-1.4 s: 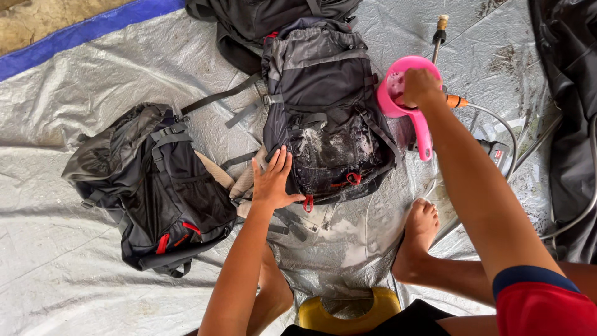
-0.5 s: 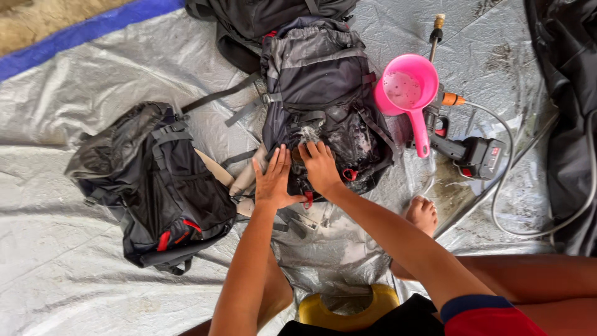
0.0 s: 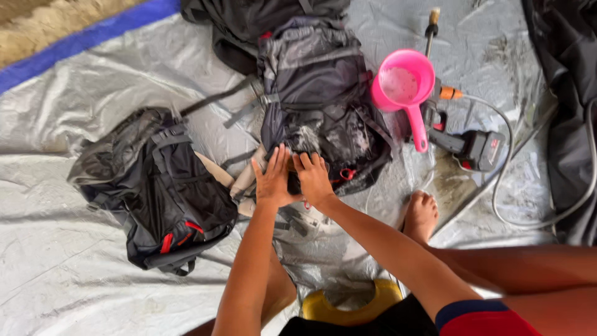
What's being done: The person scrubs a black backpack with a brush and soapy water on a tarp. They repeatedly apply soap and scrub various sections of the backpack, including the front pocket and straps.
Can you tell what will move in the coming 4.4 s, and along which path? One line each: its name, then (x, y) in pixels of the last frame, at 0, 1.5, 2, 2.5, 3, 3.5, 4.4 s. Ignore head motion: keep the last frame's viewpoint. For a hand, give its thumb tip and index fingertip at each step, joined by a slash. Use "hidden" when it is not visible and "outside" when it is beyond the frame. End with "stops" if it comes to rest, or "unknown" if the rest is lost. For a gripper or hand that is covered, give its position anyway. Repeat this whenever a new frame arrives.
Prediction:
small dark scrub brush: (295, 163) (371, 151) (365, 163) (361, 118) (360, 119) (303, 146) (297, 151)
right hand: (302, 172)/(294, 156) (374, 148)/(366, 146) (364, 158)/(360, 156) (354, 129)/(360, 114) (353, 128)/(355, 113) (301, 154)/(297, 140) (290, 158)/(286, 145)

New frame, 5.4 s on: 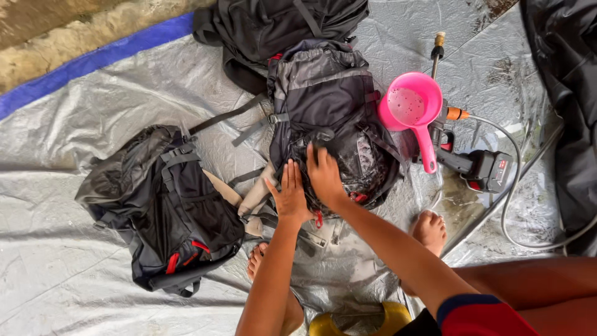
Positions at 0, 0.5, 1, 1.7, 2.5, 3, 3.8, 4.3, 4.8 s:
small dark scrub brush: (318, 149) (313, 140) (331, 133) (335, 183) (397, 97) (407, 89) (340, 111) (342, 130) (350, 166)
left hand: (315, 216)/(297, 165) (316, 216)/(297, 163) (314, 215)/(298, 164) (314, 215)/(298, 163) (334, 162)/(323, 121) (328, 187)/(315, 187) (335, 191)/(319, 136) (334, 193)/(318, 135) (325, 188)/(319, 134)
right hand: (309, 157)/(310, 145) (307, 149)/(305, 136) (325, 141)/(325, 128) (330, 191)/(326, 179) (397, 103)/(404, 93) (404, 97)/(411, 95) (332, 119)/(334, 103) (335, 138)/(334, 121) (342, 173)/(344, 157)

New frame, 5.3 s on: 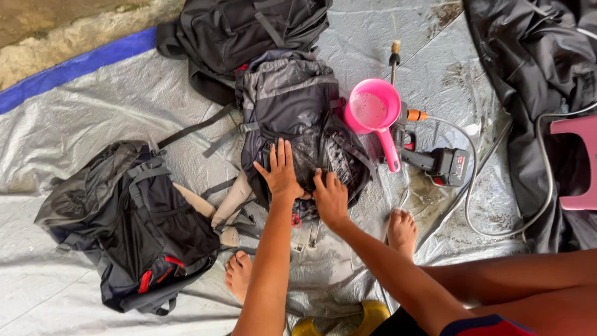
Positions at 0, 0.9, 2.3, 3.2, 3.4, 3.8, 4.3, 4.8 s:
small dark scrub brush: (324, 176) (338, 133) (360, 153) (357, 156) (365, 168) (348, 138) (345, 129) (341, 127)
left hand: (306, 192)/(287, 143) (321, 198)/(287, 142) (313, 183)/(340, 136) (327, 185)/(336, 137) (326, 185)/(336, 137) (325, 185)/(332, 136) (323, 168)/(338, 134) (327, 184)/(333, 136)
right hand: (318, 186)/(318, 171) (332, 139)/(335, 127) (353, 165)/(354, 147) (350, 164)/(351, 153) (349, 183)/(358, 166) (338, 146)/(341, 132) (333, 138)/(340, 122) (332, 138)/(336, 118)

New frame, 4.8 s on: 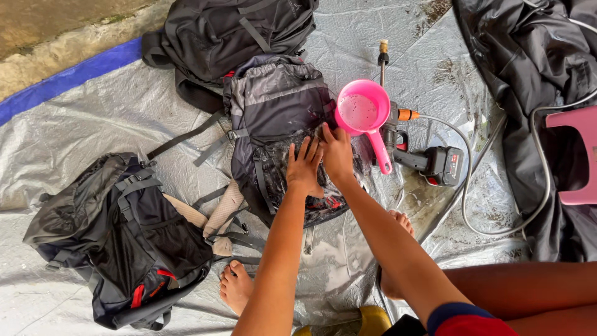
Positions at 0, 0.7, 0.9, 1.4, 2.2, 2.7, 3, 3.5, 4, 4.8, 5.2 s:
small dark scrub brush: (331, 133) (335, 138) (355, 166) (345, 152) (339, 175) (332, 164) (325, 157) (331, 186) (316, 188) (297, 144) (287, 188)
left hand: (319, 191)/(322, 143) (321, 193)/(323, 146) (318, 193)/(325, 144) (317, 191)/(324, 143) (305, 213)/(286, 165) (303, 217)/(285, 164) (305, 214)/(285, 163) (304, 216)/(284, 164) (305, 215)/(284, 163) (306, 213)/(273, 172) (294, 208)/(255, 177)
right hand: (323, 145)/(325, 125) (327, 152)/(331, 130) (347, 178)/(352, 158) (334, 166)/(341, 145) (328, 180)/(333, 166) (323, 167)/(326, 153) (316, 163)/(318, 148) (320, 188)/(325, 175) (308, 193)/(306, 176) (289, 149)/(286, 135) (281, 194)/(275, 180)

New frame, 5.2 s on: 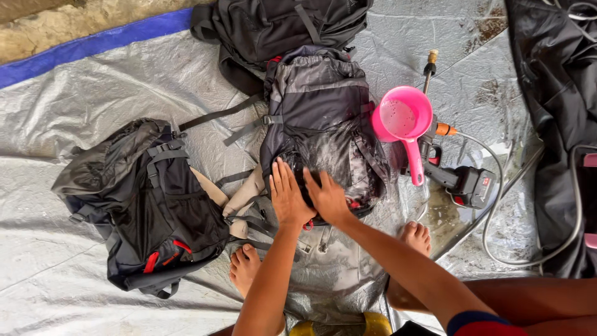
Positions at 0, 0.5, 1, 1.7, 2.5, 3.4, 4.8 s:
small dark scrub brush: (314, 179) (310, 180) (308, 171) (286, 141) (313, 174) (306, 191) (391, 105)
left hand: (317, 200)/(285, 163) (314, 211)/(289, 164) (319, 208)/(290, 164) (327, 205)/(292, 161) (295, 156)/(286, 146) (295, 142)/(294, 137) (306, 179)/(289, 138)
right hand: (307, 184)/(304, 169) (303, 184)/(301, 170) (301, 175)/(299, 160) (280, 148)/(273, 138) (297, 178)/(314, 156) (313, 209)/(303, 197) (384, 115)/(396, 102)

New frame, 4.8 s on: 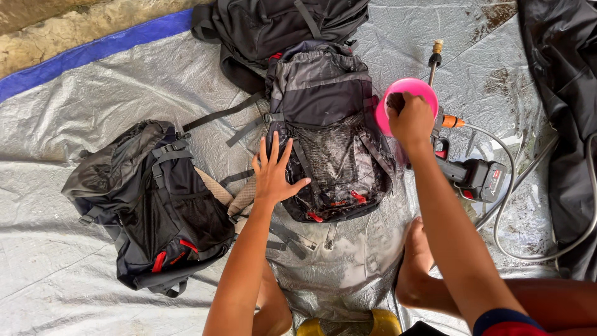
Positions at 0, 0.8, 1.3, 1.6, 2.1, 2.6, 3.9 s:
small dark scrub brush: (396, 102) (399, 101) (323, 154) (337, 147) (354, 142) (326, 167) (335, 152)
left hand: (311, 179)/(292, 139) (319, 197)/(299, 161) (320, 197)/(306, 150) (324, 202)/(316, 175) (348, 178)/(349, 177) (316, 174)/(320, 155) (305, 166)/(315, 149)
right hand: (389, 112)/(401, 98) (391, 106)/(404, 99) (326, 166)/(325, 141) (335, 157)/(338, 134) (350, 149)/(359, 120) (322, 174)/(317, 144) (345, 168)/(341, 149)

